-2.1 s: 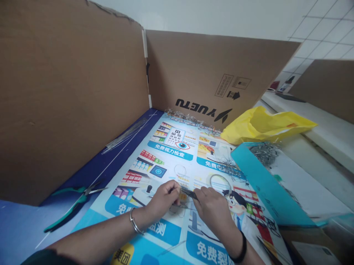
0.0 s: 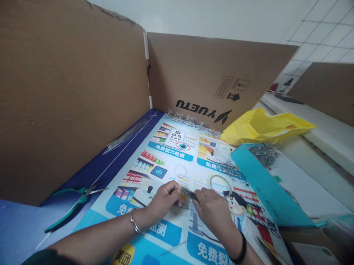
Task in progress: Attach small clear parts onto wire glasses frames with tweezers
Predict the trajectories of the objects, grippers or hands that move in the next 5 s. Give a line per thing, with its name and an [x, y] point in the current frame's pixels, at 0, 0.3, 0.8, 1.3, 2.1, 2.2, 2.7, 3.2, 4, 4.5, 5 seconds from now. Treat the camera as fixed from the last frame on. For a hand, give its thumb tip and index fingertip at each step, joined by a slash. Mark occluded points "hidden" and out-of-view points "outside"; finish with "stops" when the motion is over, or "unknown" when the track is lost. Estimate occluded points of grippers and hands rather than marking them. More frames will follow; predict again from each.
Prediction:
small dark pointed pliers: [191, 194] [192, 194] [196, 191] [194, 192] [196, 191] [196, 191] [193, 194] [196, 192] [199, 187] stops
thin wire glasses frame: [180, 196] [180, 196] [178, 194] [179, 194] [183, 197] [183, 197] [182, 198] [183, 199] stops
left hand: [181, 191]/[180, 195] [181, 191]/[180, 195] [178, 184]/[176, 189] [177, 181]/[176, 187] [183, 187]/[185, 189] [183, 186]/[186, 189] [181, 184]/[183, 187] [182, 185]/[183, 188] [185, 190]/[185, 196] stops
right hand: [196, 198]/[197, 199] [196, 198]/[198, 200] [194, 193]/[198, 199] [194, 193]/[198, 199] [193, 193]/[198, 202] [193, 193]/[197, 201] [191, 201]/[185, 198] [191, 196]/[192, 201] [191, 190]/[191, 196] stops

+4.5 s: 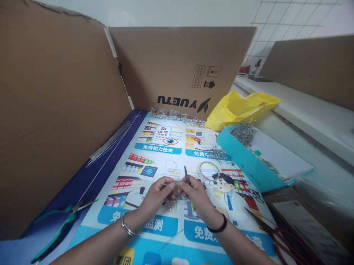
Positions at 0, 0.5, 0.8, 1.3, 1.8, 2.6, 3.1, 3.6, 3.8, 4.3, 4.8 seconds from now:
small dark pointed pliers: [187, 178] [188, 179] [188, 179] [187, 180] [185, 181] [181, 178] [185, 183] [184, 186] stops
left hand: [175, 184]/[175, 184] [173, 184]/[175, 187] [172, 181]/[174, 188] [174, 183]/[175, 188] [172, 182]/[174, 188] [173, 183]/[173, 189] [169, 179]/[170, 185] stops
right hand: [180, 181]/[182, 186] [181, 181]/[183, 186] [180, 182]/[182, 187] [180, 183]/[182, 189] [179, 184]/[181, 189] [175, 182]/[178, 187] [179, 186]/[179, 191] [177, 191]/[178, 194] [177, 191]/[179, 195] [179, 191]/[181, 196] [179, 190]/[184, 197]

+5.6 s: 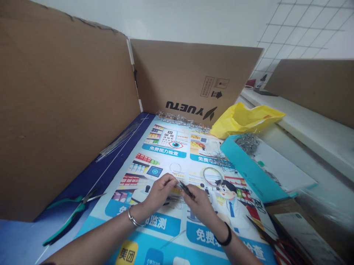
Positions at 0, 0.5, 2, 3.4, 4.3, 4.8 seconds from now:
left hand: [175, 180]/[177, 185] [174, 178]/[176, 182] [174, 180]/[176, 187] [178, 185]/[180, 191] [171, 175]/[171, 180] [171, 178]/[174, 183]
right hand: [184, 193]/[188, 199] [182, 196]/[182, 199] [193, 192]/[192, 187] [191, 199]/[193, 200] [186, 193]/[184, 193] [181, 191]/[185, 192]

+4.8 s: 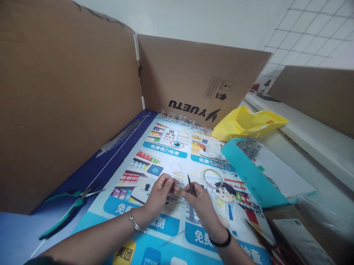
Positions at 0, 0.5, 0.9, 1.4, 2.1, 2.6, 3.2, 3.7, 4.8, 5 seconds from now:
right hand: [182, 192]/[186, 192] [181, 190]/[183, 187] [181, 192]/[182, 185] [180, 193]/[178, 188] [182, 193]/[180, 189] [181, 189]/[182, 192] [182, 189]/[180, 184] [181, 189]/[181, 188] [184, 186]/[184, 186] [181, 188]/[182, 191]

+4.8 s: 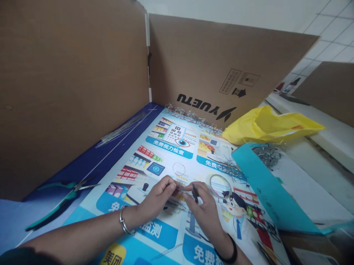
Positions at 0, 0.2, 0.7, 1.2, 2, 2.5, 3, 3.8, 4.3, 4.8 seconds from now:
small dark pointed pliers: [195, 194] [190, 194] [190, 194] [189, 196] [189, 197] [190, 197] [187, 197] [187, 199] [189, 195] [190, 195]
right hand: [187, 193]/[187, 192] [182, 194]/[184, 198] [185, 197]/[183, 196] [184, 195]/[187, 203] [185, 196]/[184, 201] [185, 196]/[183, 198] [183, 196]/[186, 204] [181, 197]/[184, 204] [182, 197]/[182, 197] [182, 194]/[182, 194]

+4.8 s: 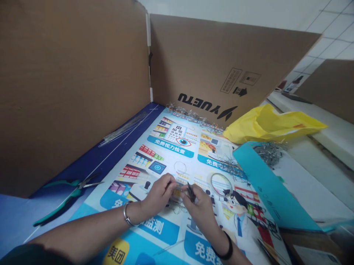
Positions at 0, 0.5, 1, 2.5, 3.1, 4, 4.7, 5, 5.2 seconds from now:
right hand: [184, 192]/[183, 192] [185, 192]/[183, 193] [185, 193]/[188, 202] [184, 192]/[185, 199] [183, 194]/[181, 189] [184, 197]/[182, 193] [190, 193]/[186, 183] [187, 191]/[186, 193] [180, 193]/[181, 195]

